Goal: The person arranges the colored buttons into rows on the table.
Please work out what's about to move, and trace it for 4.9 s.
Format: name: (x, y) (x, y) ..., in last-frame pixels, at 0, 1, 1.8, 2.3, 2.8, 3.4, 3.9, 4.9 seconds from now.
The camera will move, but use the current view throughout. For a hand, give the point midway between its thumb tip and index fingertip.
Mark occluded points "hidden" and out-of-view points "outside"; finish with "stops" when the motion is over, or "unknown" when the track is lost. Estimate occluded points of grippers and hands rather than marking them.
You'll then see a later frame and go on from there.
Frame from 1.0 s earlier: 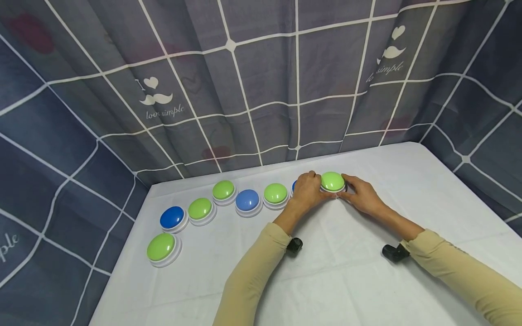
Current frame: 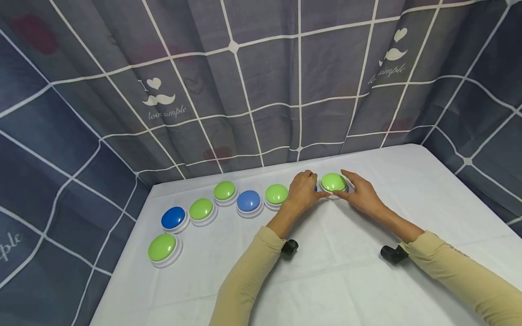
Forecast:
green button with white base: (225, 192) hidden (224, 190) (223, 191) (224, 191) (227, 178) (237, 183) (252, 222)
left hand: (321, 188) (238, 179) (218, 199) (219, 199) (219, 197) (222, 184) (231, 189) (246, 231)
right hand: (339, 182) (267, 181) (230, 189) (226, 196) (227, 192) (230, 179) (242, 183) (256, 224)

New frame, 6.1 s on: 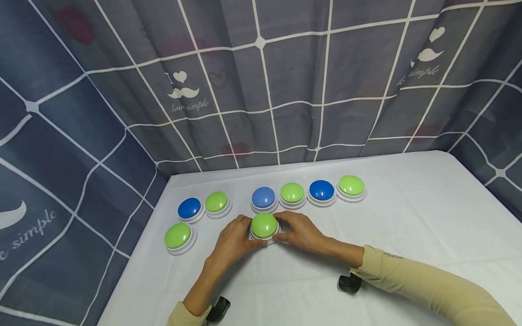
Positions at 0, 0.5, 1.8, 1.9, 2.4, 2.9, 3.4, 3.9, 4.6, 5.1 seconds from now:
green button with white base: (179, 237) (179, 237) (179, 237) (179, 237) (178, 236) (178, 236) (180, 237) (210, 221) (277, 210) (297, 216)
left hand: (258, 238) (257, 237) (168, 247) (167, 249) (169, 248) (171, 245) (169, 246) (201, 230) (268, 218) (290, 226)
right hand: (270, 230) (271, 228) (185, 246) (184, 247) (179, 243) (181, 239) (182, 239) (214, 222) (283, 212) (305, 220)

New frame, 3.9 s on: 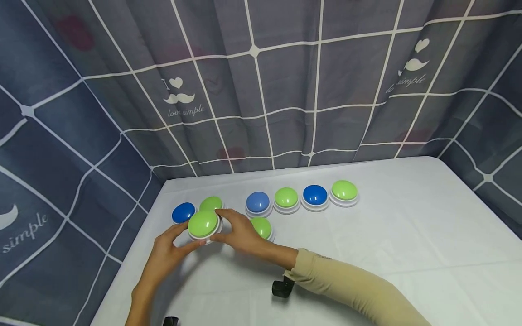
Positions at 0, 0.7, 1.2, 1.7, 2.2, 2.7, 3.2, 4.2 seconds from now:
green button with white base: (204, 225) (269, 213) (290, 218) (294, 223) stops
left hand: (196, 234) (262, 222) (284, 229) (287, 236) (287, 234) (281, 226) (236, 210) (203, 207)
right hand: (209, 226) (277, 216) (298, 223) (301, 229) (301, 229) (300, 224) (267, 211) (221, 202)

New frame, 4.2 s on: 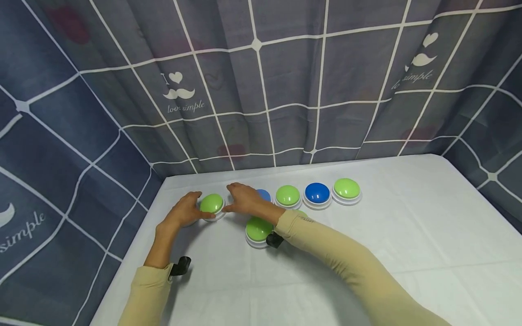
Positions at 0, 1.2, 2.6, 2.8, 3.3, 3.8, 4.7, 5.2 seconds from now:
green button with white base: (212, 206) (212, 205) (239, 193) (248, 195) (278, 200) (312, 209) (331, 218) (333, 219)
left hand: (204, 205) (206, 212) (234, 199) (244, 201) (274, 207) (309, 216) (326, 222) (327, 225)
right hand: (222, 199) (219, 211) (246, 198) (258, 199) (289, 203) (324, 214) (339, 224) (341, 225)

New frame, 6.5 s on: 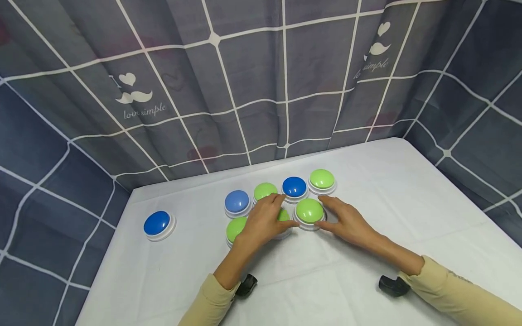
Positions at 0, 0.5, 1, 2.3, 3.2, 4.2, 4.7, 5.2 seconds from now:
dark blue button with white base: (158, 225) (158, 225) (158, 225) (158, 224) (149, 213) (205, 191) (253, 189) (296, 186)
left hand: (289, 212) (199, 209) (132, 235) (148, 233) (138, 224) (194, 204) (243, 200) (285, 197)
right hand: (317, 212) (263, 212) (190, 228) (165, 231) (156, 216) (216, 192) (264, 192) (307, 192)

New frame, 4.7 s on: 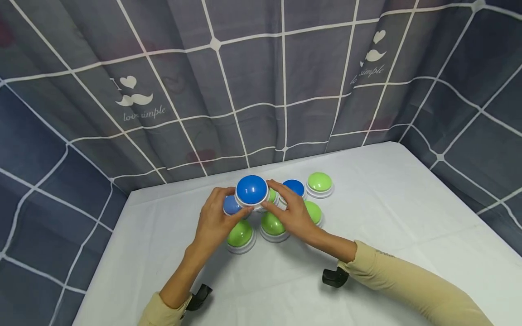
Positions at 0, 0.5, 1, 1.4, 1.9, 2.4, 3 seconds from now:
dark blue button with white base: (252, 191) (295, 188) (329, 194) (343, 202) (341, 208) stops
left hand: (242, 202) (284, 198) (319, 202) (333, 208) (330, 218) stops
right hand: (263, 194) (305, 194) (340, 200) (355, 209) (353, 216) stops

